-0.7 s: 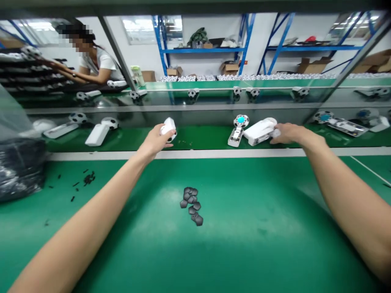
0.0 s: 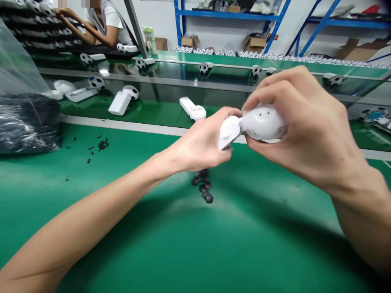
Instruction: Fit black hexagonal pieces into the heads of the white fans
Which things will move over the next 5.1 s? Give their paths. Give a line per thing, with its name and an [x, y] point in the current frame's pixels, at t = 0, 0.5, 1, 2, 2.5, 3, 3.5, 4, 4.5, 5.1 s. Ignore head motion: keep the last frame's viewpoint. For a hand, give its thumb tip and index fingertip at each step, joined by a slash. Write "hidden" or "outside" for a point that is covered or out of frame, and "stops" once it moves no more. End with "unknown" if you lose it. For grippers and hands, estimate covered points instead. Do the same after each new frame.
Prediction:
white soccer-ball handheld fan: [250, 127] [192, 109] [187, 112] [210, 127] [212, 128] [205, 125] [204, 122] [206, 123] [211, 150] [223, 178]
black hexagonal piece: [209, 199] [209, 199] [206, 197] [230, 125] [226, 127] [219, 121] [213, 115] [216, 119] hidden hidden
black hexagonal piece: hidden hidden hidden [207, 193] [207, 193] [207, 193] [205, 195] [215, 173] [235, 128] [227, 145]
left hand: [231, 154]/[246, 123] [229, 87]/[210, 103] [206, 79]/[195, 95] [227, 105]/[222, 104] [243, 135]/[224, 110] [231, 117]/[218, 105] [231, 117]/[212, 99] [232, 120]/[215, 103] [217, 100]/[209, 106] [240, 128]/[228, 140]
right hand: [251, 130]/[240, 114] [230, 158]/[225, 154] [210, 198]/[213, 201] [225, 131]/[232, 131] [227, 132]/[228, 130] [224, 153]/[220, 158] [213, 195]/[214, 198] [204, 194]/[206, 202] [226, 137]/[227, 131] [222, 151]/[228, 149]

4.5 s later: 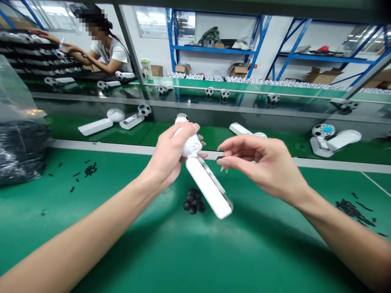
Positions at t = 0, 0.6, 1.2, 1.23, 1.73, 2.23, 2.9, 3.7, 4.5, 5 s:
white soccer-ball handheld fan: [203, 173] [217, 202] [215, 199] [215, 200] [185, 143] [176, 140] [184, 150] [200, 169] stops
black hexagonal piece: [219, 158] [214, 172] hidden hidden hidden hidden hidden hidden hidden hidden
black hexagonal piece: hidden hidden hidden hidden [201, 208] [197, 207] [217, 193] [219, 172] stops
left hand: [205, 128]/[199, 132] [227, 152]/[217, 163] [231, 145]/[222, 159] [232, 144]/[222, 159] [203, 110]/[193, 121] [195, 119]/[183, 121] unknown
right hand: [215, 162]/[215, 156] [212, 174]/[217, 173] [209, 175]/[230, 167] [209, 174]/[230, 167] [205, 173]/[212, 174] [202, 205]/[204, 207] [223, 190]/[226, 195] [209, 185]/[220, 176] [209, 182]/[215, 173] [207, 182]/[216, 172]

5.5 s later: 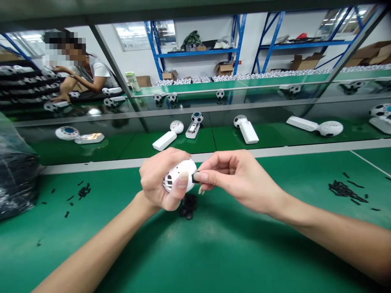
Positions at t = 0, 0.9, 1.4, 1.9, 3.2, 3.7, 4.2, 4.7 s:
white soccer-ball handheld fan: [180, 177] [183, 187] [171, 158] [162, 150] [163, 149] [188, 136] [204, 143] [201, 140]
black hexagonal piece: [195, 177] [184, 161] [179, 153] [166, 149] [169, 144] hidden hidden hidden
black hexagonal piece: hidden hidden [191, 201] [195, 198] [203, 187] [208, 155] [210, 170] [209, 167]
left hand: [188, 178]/[195, 169] [198, 186]/[200, 183] [166, 138]/[179, 149] [148, 123]/[166, 139] [167, 125]/[168, 151] [206, 166]/[199, 139] [213, 182]/[216, 161] [212, 173]/[210, 157]
right hand: [184, 189]/[198, 180] [191, 208]/[205, 180] [184, 185]/[192, 181] [196, 199]/[199, 200] [213, 194]/[211, 209] [203, 157]/[217, 141] [207, 174]/[221, 149] [207, 170]/[224, 145]

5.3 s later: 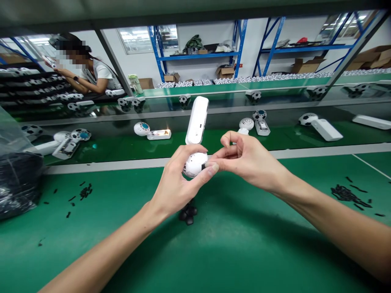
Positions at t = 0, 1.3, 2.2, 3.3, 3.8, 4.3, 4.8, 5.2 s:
white soccer-ball handheld fan: [196, 138] [151, 146] [138, 138] [169, 129] [214, 143] [219, 147] [222, 154] [224, 157]
black hexagonal piece: hidden [194, 212] [196, 212] [205, 196] [200, 172] [202, 174] hidden hidden
left hand: [216, 167]/[207, 156] [183, 137]/[178, 128] [184, 144]/[177, 131] [178, 136]/[191, 144] [202, 156]/[199, 151] [204, 160]/[201, 152] [215, 170]/[204, 157] [215, 168]/[206, 157]
right hand: [204, 170]/[228, 149] [198, 214]/[199, 214] [208, 210]/[200, 229] [213, 194]/[207, 199] [197, 184]/[203, 160] [196, 174]/[199, 159] [198, 185]/[203, 157] [197, 185]/[201, 163]

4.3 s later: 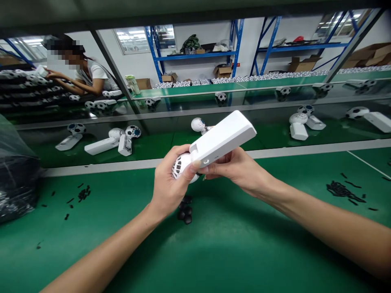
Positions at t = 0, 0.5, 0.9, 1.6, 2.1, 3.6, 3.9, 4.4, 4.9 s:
white soccer-ball handheld fan: [212, 146] [219, 152] [226, 153] [188, 127] [223, 134] stops
white soccer-ball handheld fan: [104, 143] [104, 143] [104, 143] [104, 143] [140, 137] [172, 153] [181, 155] [184, 156] [173, 161]
black hexagonal piece: hidden hidden hidden [189, 201] [189, 201] [210, 139] [198, 151] [187, 147] [179, 144]
left hand: [201, 159]/[198, 151] [212, 169]/[201, 156] [211, 167]/[203, 156] [191, 134]/[186, 130] [154, 140]/[143, 129] [183, 136]/[184, 129] [190, 138]/[188, 138] [206, 152]/[189, 139] [196, 145]/[186, 139]
right hand: [193, 173]/[196, 159] [195, 184]/[200, 156] [194, 184]/[198, 163] [195, 185]/[197, 186] [200, 183]/[201, 187] [209, 141]/[211, 142] [191, 154]/[205, 154] [188, 160]/[196, 163] [193, 166]/[199, 176]

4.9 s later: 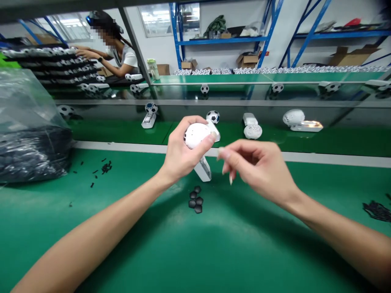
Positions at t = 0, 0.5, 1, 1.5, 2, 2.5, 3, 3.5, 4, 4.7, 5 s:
white soccer-ball handheld fan: [199, 148] [178, 143] [165, 148] [190, 145] [222, 173] [217, 176] [208, 183] [182, 135] [164, 145] [159, 145] [163, 145]
black hexagonal piece: [200, 132] [192, 129] [196, 133] [202, 134] [207, 137] [212, 143] [215, 143] [191, 111] hidden hidden hidden
black hexagonal piece: [197, 190] [199, 191] [201, 190] [217, 146] [211, 154] hidden hidden hidden hidden hidden hidden
black hexagonal piece: [199, 201] [199, 201] [199, 201] [199, 201] [199, 201] [199, 201] [199, 201] [199, 201] [200, 200] [205, 185] [220, 182]
left hand: [219, 135]/[207, 128] [205, 123]/[193, 118] [208, 128]/[196, 122] [213, 135]/[203, 125] [222, 137]/[213, 143] [223, 142]/[213, 147] [229, 143]/[216, 145] [206, 109]/[191, 107] [205, 126]/[195, 119] [198, 120]/[196, 122] [199, 119]/[196, 120]
right hand: [213, 157]/[218, 168] [201, 190]/[201, 190] [210, 192]/[203, 203] [217, 147]/[215, 141] [212, 153]/[221, 154] [208, 164]/[230, 155] [208, 161]/[235, 151] [210, 150]/[221, 159] [199, 197]/[205, 200] [217, 186]/[206, 192] [224, 178]/[219, 187]

